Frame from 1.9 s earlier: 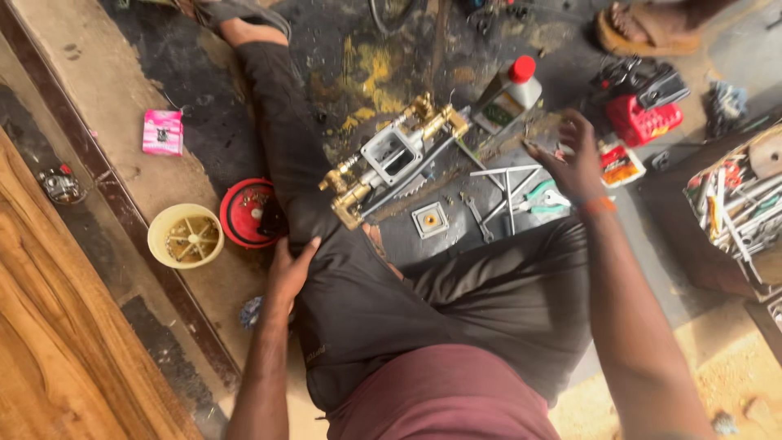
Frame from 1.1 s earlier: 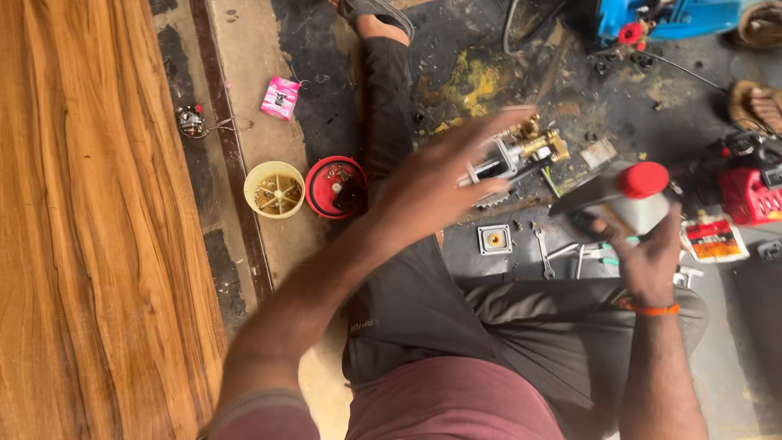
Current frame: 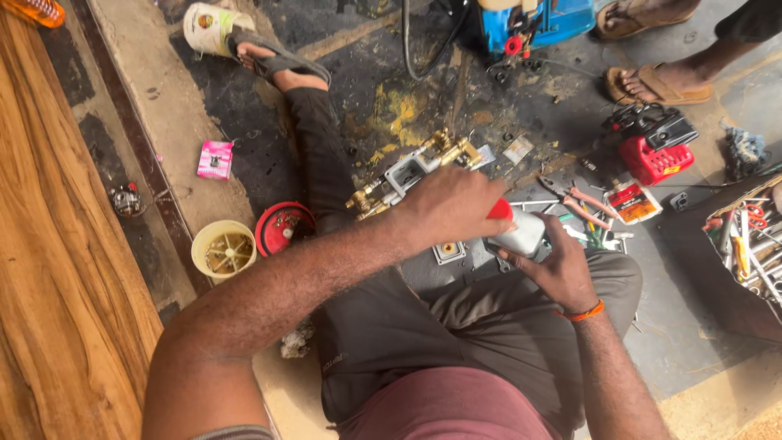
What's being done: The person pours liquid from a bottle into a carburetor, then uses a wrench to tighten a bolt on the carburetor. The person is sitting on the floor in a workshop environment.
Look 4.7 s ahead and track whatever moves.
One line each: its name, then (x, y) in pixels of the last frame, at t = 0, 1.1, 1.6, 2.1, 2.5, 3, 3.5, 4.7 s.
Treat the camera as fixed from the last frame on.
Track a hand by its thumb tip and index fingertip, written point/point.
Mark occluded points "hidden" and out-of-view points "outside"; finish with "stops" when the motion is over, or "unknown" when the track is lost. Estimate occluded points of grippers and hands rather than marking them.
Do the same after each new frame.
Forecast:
grey oil bottle: (519, 232) (519, 221) (523, 231) (514, 183) (490, 172) (480, 167) (470, 172) (475, 168)
red bottle cap: (499, 211) (284, 285) (306, 286) stops
metal carburetor body with brass fittings: (409, 175) (409, 175) (409, 175) (414, 181) (421, 179) (425, 179) stops
left hand: (511, 233)/(488, 204) (295, 277)/(274, 271) (331, 277)/(333, 275) (428, 215)/(384, 149) (437, 211)/(401, 155) (438, 210)/(402, 156) (438, 213)/(412, 166) (436, 208)/(411, 170)
right hand: (506, 259)/(531, 219) (519, 243)/(530, 224) (510, 256)/(541, 213) (507, 215)/(536, 163) (494, 197)/(502, 149) (497, 193)/(487, 145) (489, 198)/(476, 149) (498, 190)/(478, 146)

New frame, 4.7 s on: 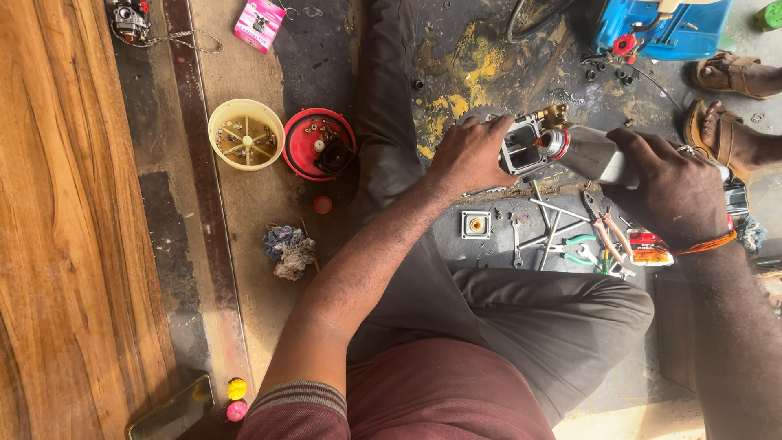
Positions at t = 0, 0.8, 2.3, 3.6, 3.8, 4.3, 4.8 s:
grey oil bottle: (595, 156) (594, 158) (606, 152) (597, 160) (597, 164) (617, 205) (605, 225)
left hand: (511, 179)/(504, 129) (512, 181)/(502, 119) (512, 179)/(501, 120) (512, 179)/(500, 120) (513, 179)/(498, 122) (509, 183)/(496, 118) (503, 182)/(490, 118)
right hand: (602, 188)/(611, 136) (601, 188)/(608, 137) (622, 189)/(624, 131) (589, 191)/(614, 136) (585, 197)/(622, 144) (606, 214)/(647, 190) (594, 227)/(639, 221)

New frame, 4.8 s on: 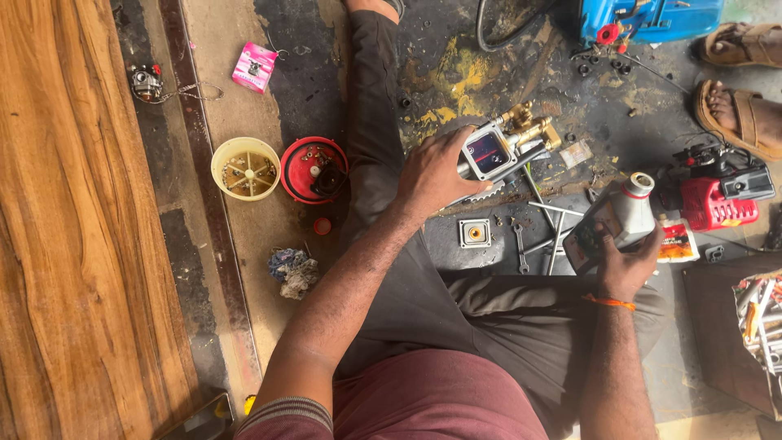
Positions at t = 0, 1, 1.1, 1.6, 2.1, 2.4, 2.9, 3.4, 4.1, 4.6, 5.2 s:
grey oil bottle: (611, 224) (505, 158) (488, 158) (465, 161) (469, 164) (515, 173) (631, 142) (608, 131) (597, 143) stops
square metal cover with orange centre: (474, 232) (474, 232) (474, 232) (474, 232) (474, 232) (474, 232) (474, 232) (474, 232) (474, 232) (477, 235) (552, 251)
right hand: (598, 226)/(648, 216) (583, 182)/(595, 137) (579, 180)/(586, 134) (581, 181)/(571, 131) (565, 178)/(588, 123) (569, 193)/(611, 142) (622, 156)/(669, 146) (589, 153)/(630, 141) (507, 306)/(513, 298) (473, 255)/(476, 216) (565, 241)/(543, 222)

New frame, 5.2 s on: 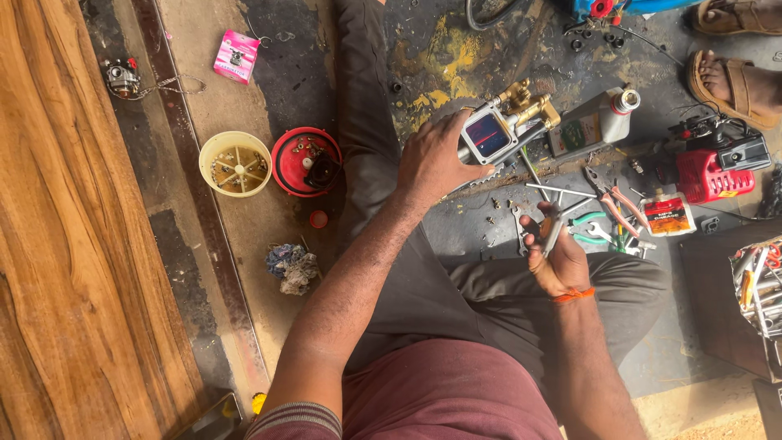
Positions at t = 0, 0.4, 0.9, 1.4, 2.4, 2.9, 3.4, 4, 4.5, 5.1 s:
square metal cover with orange centre: (552, 235) (595, 216) (557, 156) (491, 131) (490, 133) (490, 132) (492, 132) (493, 132) (503, 128) (490, 135)
left hand: (489, 171)/(465, 109) (490, 169)/(465, 110) (491, 170)/(466, 111) (474, 158)/(467, 110) (491, 170)/(466, 109) (485, 174)/(467, 112) (478, 165)/(472, 113) stops
right hand: (565, 224)/(542, 205) (617, 214)/(596, 197) (568, 166)/(565, 135) (462, 150)/(506, 98) (487, 167)/(493, 117) (484, 169)/(495, 116) (492, 167)/(495, 114) (469, 154)/(508, 101) (487, 156)/(495, 101) (486, 145)/(523, 88)

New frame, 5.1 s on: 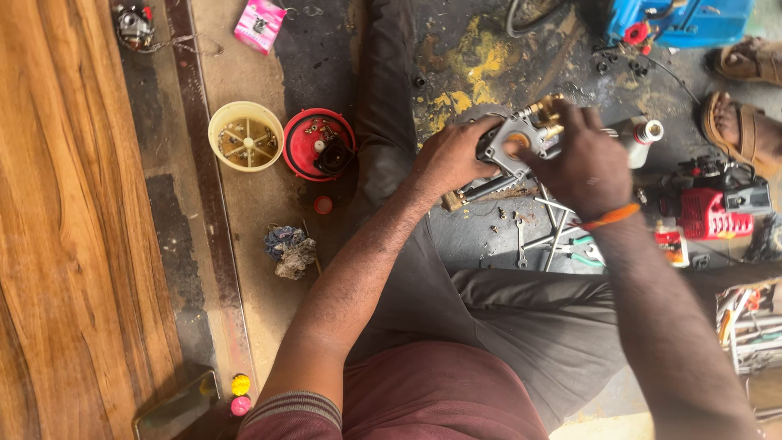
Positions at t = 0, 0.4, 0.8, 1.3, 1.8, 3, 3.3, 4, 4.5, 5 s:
right hand: (512, 155)/(556, 103) (496, 169)/(522, 105) (511, 177)/(506, 111) (529, 173)/(505, 118) (509, 189)/(502, 119) (647, 15)/outside (516, 73)/(547, 31) (628, 55)/(615, 22) (505, 86)/(504, 86) (537, 200)/(540, 196)

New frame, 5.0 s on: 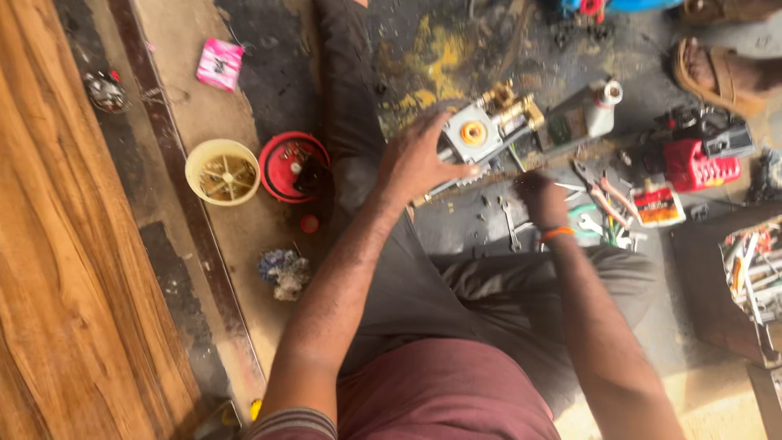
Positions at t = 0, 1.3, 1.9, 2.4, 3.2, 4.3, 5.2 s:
left hand: (474, 172)/(448, 109) (481, 171)/(452, 110) (480, 170)/(452, 111) (480, 171)/(450, 111) (474, 170)/(449, 112) (460, 159)/(448, 110) (466, 156)/(457, 111)
right hand: (515, 181)/(517, 177) (502, 146)/(502, 136) (494, 143)/(512, 130) (490, 137)/(507, 120) (524, 140)/(529, 147) (481, 203)/(482, 199) (454, 125)/(451, 113)

